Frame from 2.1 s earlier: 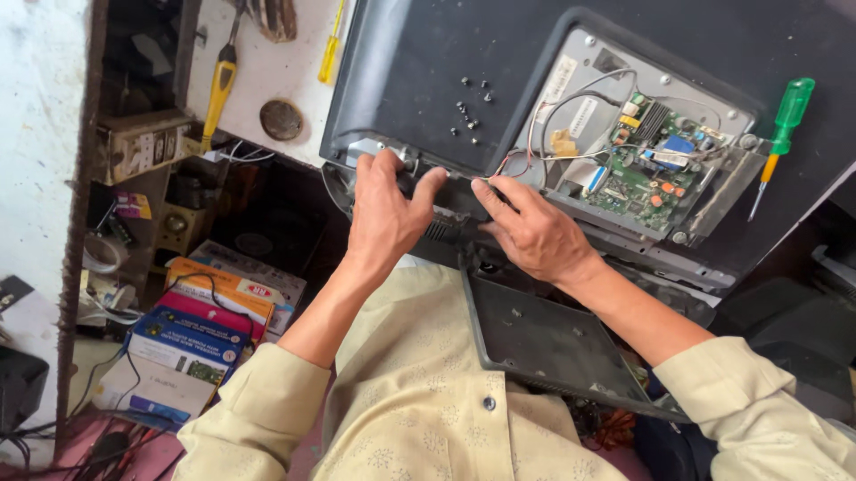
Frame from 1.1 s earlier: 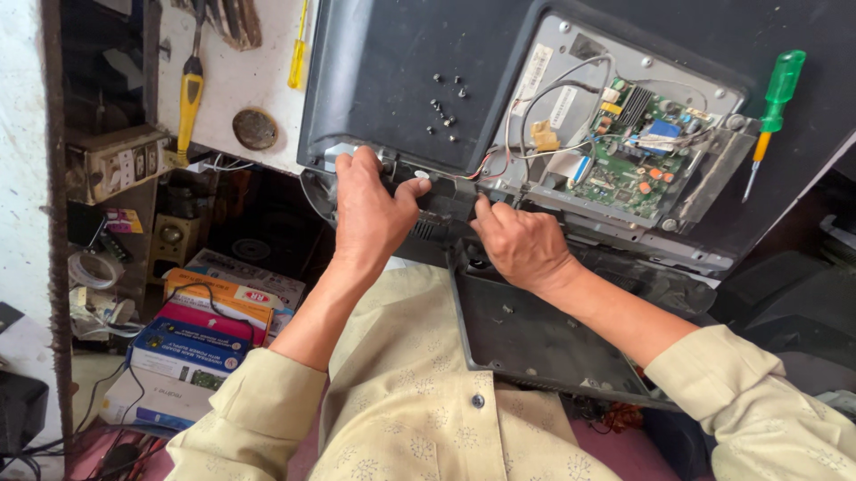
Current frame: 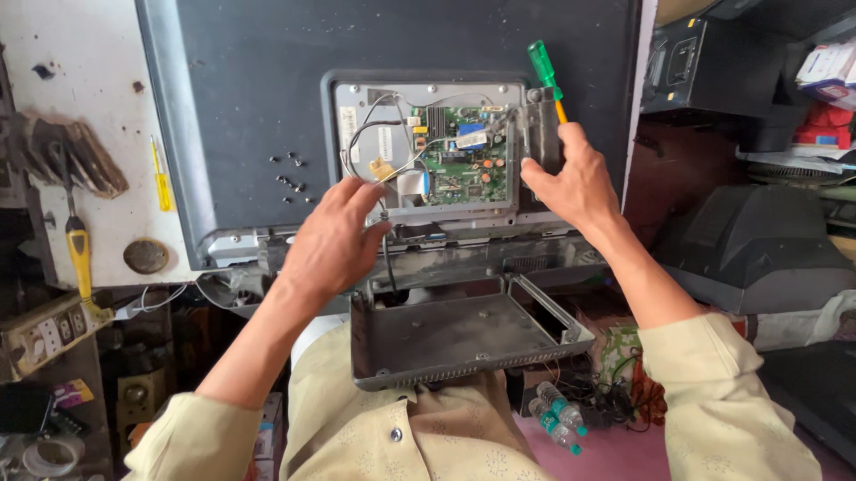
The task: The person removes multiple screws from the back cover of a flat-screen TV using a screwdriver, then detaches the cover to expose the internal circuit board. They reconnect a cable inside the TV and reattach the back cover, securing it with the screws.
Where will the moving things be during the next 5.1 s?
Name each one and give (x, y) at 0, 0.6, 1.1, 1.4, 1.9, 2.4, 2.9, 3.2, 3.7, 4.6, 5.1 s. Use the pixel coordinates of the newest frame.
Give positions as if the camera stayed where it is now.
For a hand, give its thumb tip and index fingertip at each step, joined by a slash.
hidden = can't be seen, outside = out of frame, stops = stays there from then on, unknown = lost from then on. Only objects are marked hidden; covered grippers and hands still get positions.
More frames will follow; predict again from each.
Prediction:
black oblong TV speaker: (539, 140) (579, 195) (566, 238) (558, 239) (556, 225) (551, 228) stops
thin speaker wire: (415, 163) (511, 183) (416, 188) (418, 192) (405, 179) (391, 175) (394, 175) (415, 184) (421, 190) (423, 197) (419, 186)
left hand: (385, 223)/(380, 189) (514, 207)/(515, 176) (521, 246)/(531, 220) (520, 219)/(531, 208) (503, 199)/(524, 194) (464, 184)/(483, 186) (503, 218)/(507, 198) (517, 227)/(527, 227) (512, 211)/(515, 215) (515, 216)/(519, 215) (508, 217)/(518, 214)
right hand: (526, 162)/(555, 137) (571, 229)/(604, 184) (575, 250)/(583, 209) (580, 253)/(581, 218) (580, 238)/(579, 207) (583, 237)/(559, 207) (559, 246)/(556, 203) (559, 249)/(557, 208) (568, 244)/(589, 200) (578, 220)/(567, 228) (584, 216)/(577, 229)

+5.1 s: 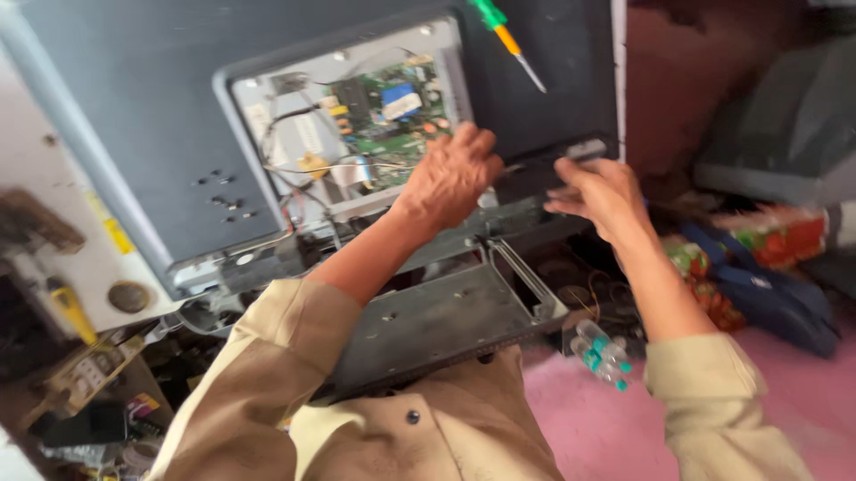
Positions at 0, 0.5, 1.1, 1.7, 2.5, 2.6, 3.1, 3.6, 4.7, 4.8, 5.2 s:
thin speaker wire: (374, 162) (429, 167) (455, 167) stops
left hand: (470, 179)/(482, 173) (376, 168)/(398, 157) (432, 159)/(432, 164) (438, 155)/(446, 157) (443, 158)/(442, 157) (445, 160)/(441, 159) (449, 162)/(445, 161) (447, 164)/(445, 162) (449, 164)/(440, 157) stops
right hand: (566, 154)/(565, 168) (482, 173)/(483, 154) (468, 176)/(481, 158) (478, 173)/(477, 165) (475, 174)/(480, 169) (477, 172)/(482, 169) (477, 170)/(481, 167) (474, 176)/(483, 175) (468, 169)/(476, 171) stops

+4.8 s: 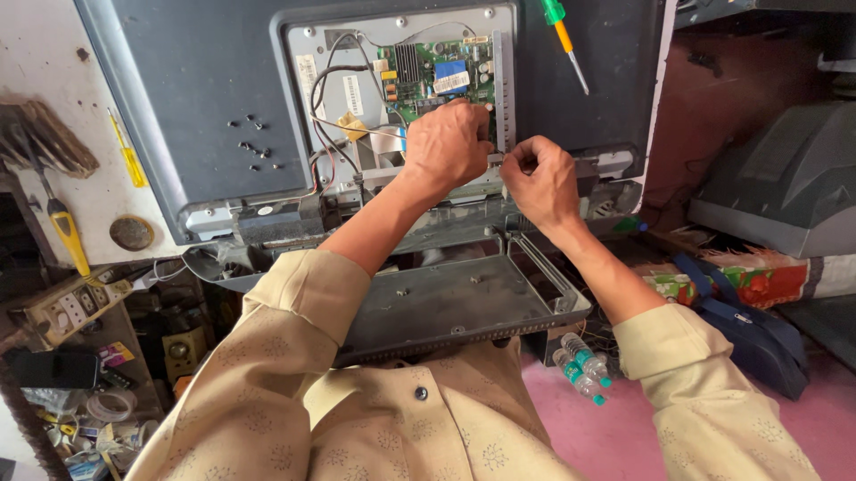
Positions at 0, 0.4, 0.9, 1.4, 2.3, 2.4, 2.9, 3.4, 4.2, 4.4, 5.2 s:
thin speaker wire: (495, 154) (495, 155) (398, 136) (401, 134) (489, 154) (488, 155) (489, 154) (483, 157) (437, 131) stops
left hand: (486, 148)/(478, 139) (488, 150)/(478, 139) (480, 160)/(489, 148) (471, 173)/(476, 158) (473, 136)/(469, 139) (474, 140)/(469, 137) (476, 130)/(466, 123) (449, 140)/(447, 135) (243, 138)/(247, 110) (212, 194)/(209, 169) (208, 300)/(181, 252)
right hand: (505, 155)/(511, 159) (505, 157)/(512, 159) (505, 158)/(511, 162) (503, 159)/(510, 163) (505, 159)/(514, 155) (505, 159)/(513, 156) (503, 158)/(514, 156) (510, 162)/(514, 155) (539, 131)/(541, 125) (497, 143)/(486, 131) (553, 54)/(580, 4)

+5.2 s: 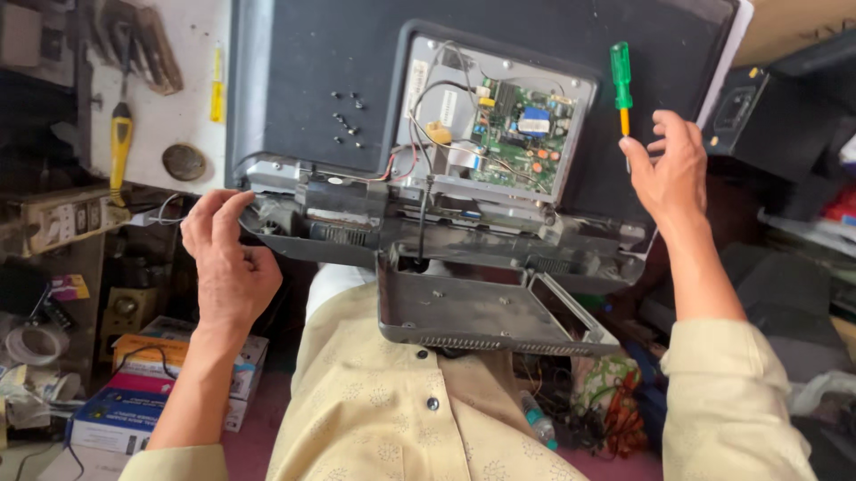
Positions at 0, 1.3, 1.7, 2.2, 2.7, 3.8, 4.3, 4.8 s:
green-handled screwdriver: (623, 100) outside (310, 18) stops
black plastic TV back cover: (471, 302) (475, 303) (481, 299) (471, 301) (476, 278) (482, 166) (491, 159) (491, 155)
left hand: (245, 251)/(248, 196) (256, 265)/(248, 212) (295, 260)/(236, 190) (295, 256)/(253, 216) (297, 244)/(257, 206) (281, 198)/(242, 167) (293, 203)/(241, 173) (300, 199)/(251, 168)
right hand: (618, 136)/(648, 106) (369, 21)/outside (740, 239)/(723, 208) (574, 283)/(644, 240) (587, 282)/(624, 261) (599, 294)/(632, 246) (607, 286)/(634, 240) (612, 283)/(637, 240)

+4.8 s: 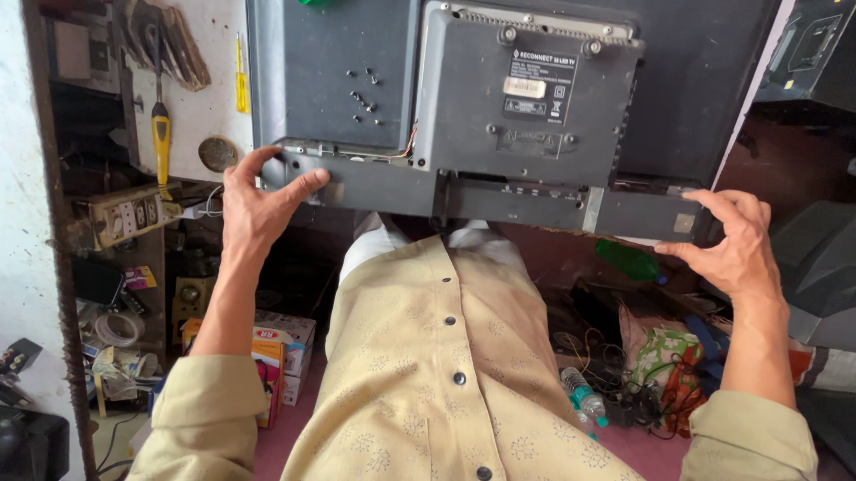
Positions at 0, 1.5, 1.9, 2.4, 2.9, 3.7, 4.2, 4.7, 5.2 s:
black plastic TV back cover: (519, 120) (526, 103) (516, 105) (515, 110) (511, 111) (510, 115) (509, 110) (503, 114) (498, 122)
left hand: (324, 181)/(278, 155) (323, 160)/(274, 138) (326, 162)/(276, 140) (332, 162)/(279, 134) (399, 209)/(388, 132) (392, 204)/(390, 149) (391, 203)/(396, 135) (383, 202)/(388, 137) (376, 201)/(376, 147)
right hand: (661, 250)/(689, 201) (659, 231)/(687, 183) (659, 227)/(687, 180) (655, 229)/(682, 177) (426, 178)/(444, 169) (438, 163)/(450, 150) (436, 184)/(450, 158) (615, 236)/(668, 192) (622, 224)/(653, 170)

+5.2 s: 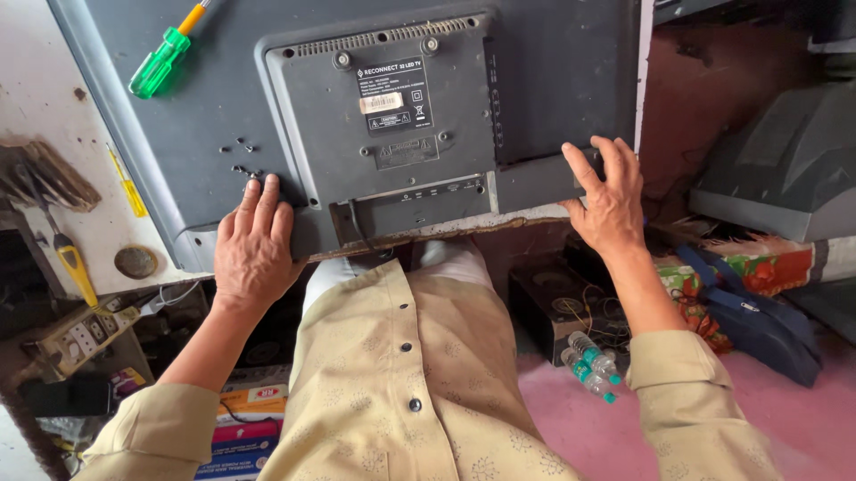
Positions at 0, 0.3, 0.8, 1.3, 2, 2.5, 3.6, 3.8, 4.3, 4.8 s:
black plastic TV back cover: (395, 140) (396, 141) (416, 126) (421, 122) (389, 161) (384, 152) (355, 210) (353, 211) (359, 204) (365, 194)
left hand: (307, 252)/(284, 203) (304, 254)/(286, 205) (258, 262)/(170, 216) (260, 249)/(185, 223) (253, 249)/(178, 223) (240, 246)/(171, 215) (254, 240)/(167, 223) (258, 245)/(170, 227) (261, 243)/(179, 221) (261, 237)/(180, 222)
right hand: (556, 199)/(563, 141) (570, 198)/(578, 143) (577, 192)/(608, 138) (570, 178)/(598, 139) (551, 188)/(585, 143) (537, 160)/(551, 139) (303, 230)/(264, 194) (303, 232)/(264, 194) (324, 236)/(260, 201) (323, 236)/(263, 209)

